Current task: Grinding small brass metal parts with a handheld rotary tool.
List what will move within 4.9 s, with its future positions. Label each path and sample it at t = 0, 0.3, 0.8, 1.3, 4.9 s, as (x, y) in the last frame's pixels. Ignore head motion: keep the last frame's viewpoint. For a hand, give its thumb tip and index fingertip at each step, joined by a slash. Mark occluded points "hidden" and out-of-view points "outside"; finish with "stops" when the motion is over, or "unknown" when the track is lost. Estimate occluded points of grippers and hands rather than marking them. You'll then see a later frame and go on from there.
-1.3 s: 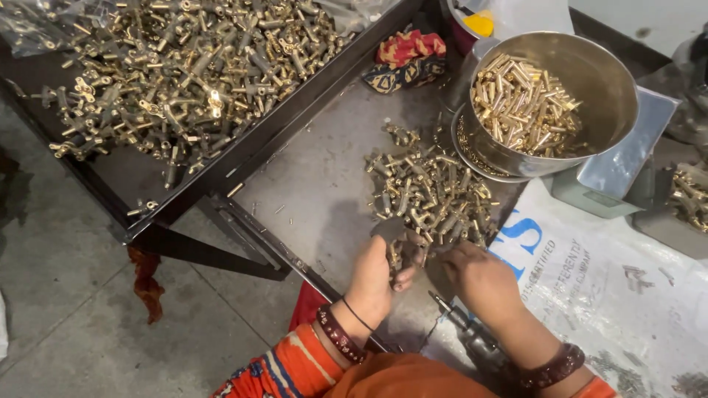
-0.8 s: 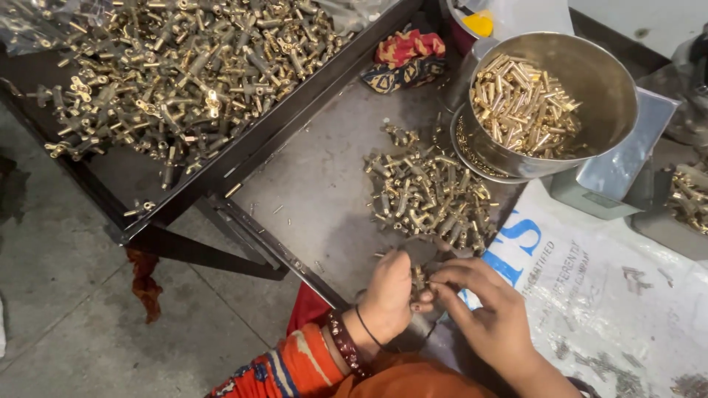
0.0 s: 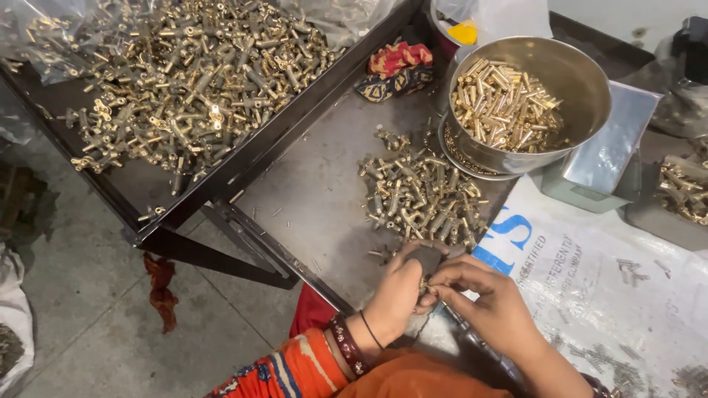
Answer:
grey handheld rotary tool: (482, 354) (482, 354) (491, 375) (604, 317) (513, 373)
left hand: (424, 259)/(442, 251) (441, 271)/(453, 261) (464, 356)/(456, 339) (504, 337)/(499, 320) (368, 216)/(381, 190)
right hand: (440, 291)/(436, 281) (466, 278)/(464, 266) (498, 265)/(492, 254) (598, 339)/(581, 303) (576, 375)/(544, 375)

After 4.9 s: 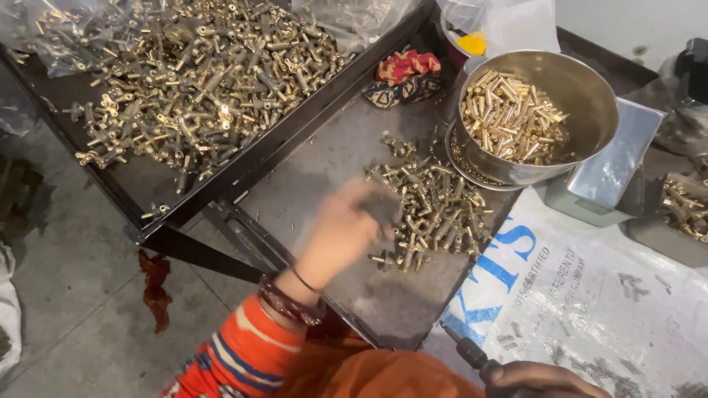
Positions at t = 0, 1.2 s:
grey handheld rotary tool: (509, 385) (533, 379)
left hand: (373, 220)/(387, 194) (440, 268)/(449, 297)
right hand: (572, 390)/(541, 388) (586, 386)/(551, 361)

